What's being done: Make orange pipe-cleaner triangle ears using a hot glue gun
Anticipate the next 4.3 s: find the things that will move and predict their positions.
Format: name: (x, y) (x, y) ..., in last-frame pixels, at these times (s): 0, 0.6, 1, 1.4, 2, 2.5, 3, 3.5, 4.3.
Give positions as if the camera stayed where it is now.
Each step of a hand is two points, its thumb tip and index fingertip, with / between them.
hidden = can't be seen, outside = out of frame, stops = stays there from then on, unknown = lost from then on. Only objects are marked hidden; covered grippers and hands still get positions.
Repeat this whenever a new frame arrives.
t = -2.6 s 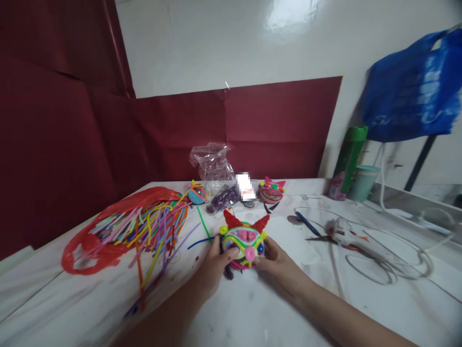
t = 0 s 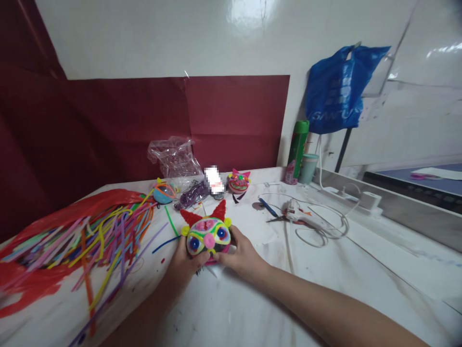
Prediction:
multicolored pipe-cleaner lion head with red ears: (208, 237) (202, 235) (204, 235) (204, 236) (208, 239) (212, 240) (220, 228) (231, 215) (204, 239)
right hand: (213, 257)/(217, 230) (216, 253)/(213, 223) (218, 249)/(212, 228) (218, 246)/(214, 229) (217, 250)/(214, 230) (221, 254)/(214, 225) (231, 229)/(224, 213) (246, 211)/(237, 202) (222, 256)/(212, 226)

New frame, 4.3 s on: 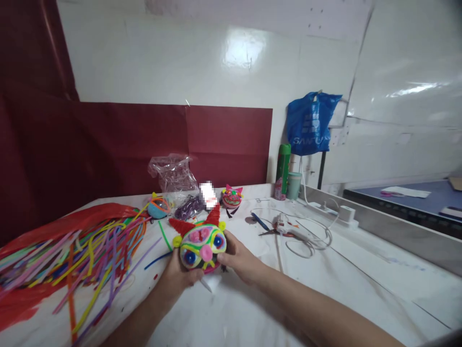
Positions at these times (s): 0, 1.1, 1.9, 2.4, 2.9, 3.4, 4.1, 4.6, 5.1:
multicolored pipe-cleaner lion head with red ears: (202, 247) (206, 252) (201, 259) (201, 254) (219, 192) (188, 209) (191, 213) (191, 206) (191, 224)
left hand: (203, 268)/(195, 238) (207, 271)/(198, 238) (198, 256)/(194, 233) (194, 251)/(192, 236) (200, 261)/(201, 258) (200, 266)/(204, 263) (200, 237)/(200, 230) (201, 211)/(204, 202) (237, 200)/(240, 191)
right hand: (219, 259)/(210, 235) (220, 269)/(211, 235) (210, 282)/(212, 237) (212, 280)/(210, 238) (221, 195)/(226, 189) (194, 211)/(198, 208) (248, 239)/(246, 238) (250, 252)/(244, 245) (249, 265)/(238, 255)

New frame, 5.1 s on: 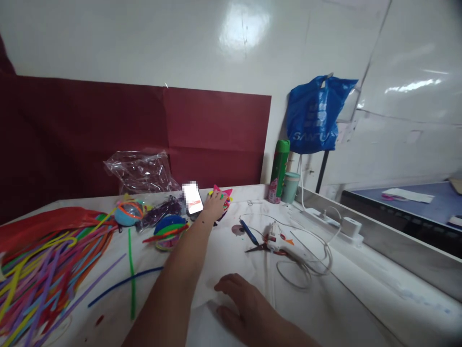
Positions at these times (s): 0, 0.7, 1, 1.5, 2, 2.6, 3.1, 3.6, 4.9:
multicolored pipe-cleaner lion head with red ears: (170, 232) (170, 232) (170, 232) (169, 230) (164, 244) (177, 268) (175, 259) (160, 223) (157, 238)
left hand: (223, 207)/(227, 195) outside (143, 331)/(146, 306) (168, 243)/(169, 232) (158, 233)/(157, 238) (182, 253)/(182, 259) (142, 273)/(146, 259) (125, 274)/(132, 264) (126, 282)/(137, 277)
right hand: (224, 313)/(212, 294) (229, 306)/(218, 295) (223, 305)/(218, 296) (225, 295)/(220, 290) (228, 297)/(222, 290) (201, 298)/(207, 257) (164, 289)/(174, 251) (150, 231)/(158, 220) (202, 297)/(204, 292)

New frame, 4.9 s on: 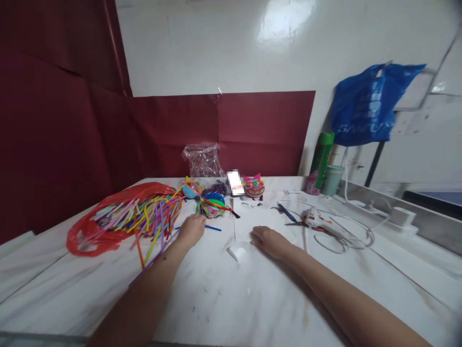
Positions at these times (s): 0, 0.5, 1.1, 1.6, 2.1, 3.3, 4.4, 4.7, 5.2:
multicolored pipe-cleaner lion head with red ears: (213, 204) (213, 204) (213, 204) (213, 204) (212, 192) (194, 195) (190, 198) stops
white paper sheet: (250, 227) (250, 227) (260, 203) (260, 243) (260, 244) (257, 247) stops
left hand: (204, 222)/(208, 222) (206, 230)/(208, 233) (236, 252)/(240, 252) (214, 223)/(221, 221) (215, 203)/(222, 195) (188, 203)/(191, 188) (235, 286)/(234, 252) (237, 278)/(235, 245) (242, 274)/(238, 246)
right hand: (254, 240)/(253, 240) (261, 238)/(260, 242) (275, 213)/(274, 217) (257, 273)/(257, 277) (252, 282)/(251, 284) (253, 278)/(251, 282) (269, 230)/(268, 227) (262, 235)/(257, 219) (250, 268)/(244, 240)

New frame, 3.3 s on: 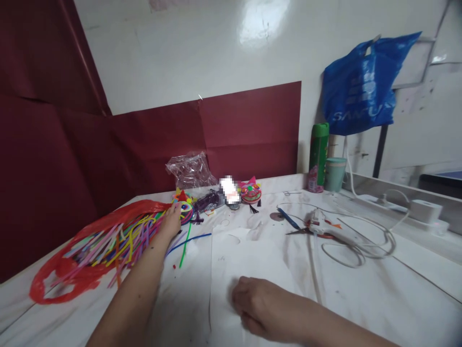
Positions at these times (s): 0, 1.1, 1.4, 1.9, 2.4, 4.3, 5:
white hot glue gun: (329, 226) (329, 226) (329, 226) (329, 226) (326, 225) (318, 221) (318, 221)
left hand: (177, 221)/(180, 204) (227, 333)/(227, 280) (230, 319)/(229, 271) (234, 314)/(231, 272) (218, 276)/(224, 284) (210, 277)/(217, 282) (184, 247)/(189, 247)
right hand: (247, 322)/(245, 327) (266, 247)/(266, 243) (258, 256)/(251, 235) (243, 306)/(238, 264) (335, 235)/(333, 229) (234, 280)/(226, 281) (236, 280)/(227, 278)

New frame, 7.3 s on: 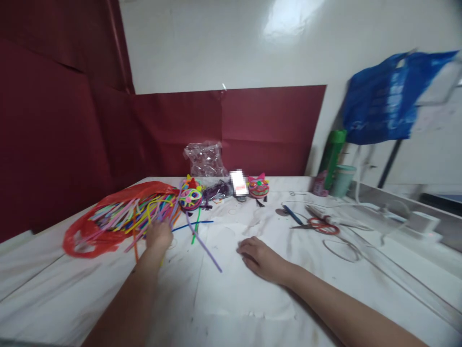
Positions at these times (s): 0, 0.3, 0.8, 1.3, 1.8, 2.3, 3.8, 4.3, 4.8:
purple pipe cleaner: (158, 221) (165, 205) (171, 213) (162, 213) (160, 216) (181, 218) (207, 259) (196, 265) (196, 260)
left hand: (173, 230)/(172, 223) (162, 219)/(163, 220) (173, 219)/(169, 217) (161, 221)/(163, 220) (165, 221)/(168, 222) (188, 216)/(191, 215) (236, 246)/(237, 254) (238, 251)/(242, 256) (234, 255)/(236, 260)
right hand: (247, 258)/(238, 256) (247, 257)/(239, 255) (247, 257)/(239, 255) (248, 259)/(239, 257) (248, 260)/(237, 257) (245, 256)/(237, 252) (247, 233)/(247, 239) (240, 246)/(241, 252) (241, 253)/(244, 261)

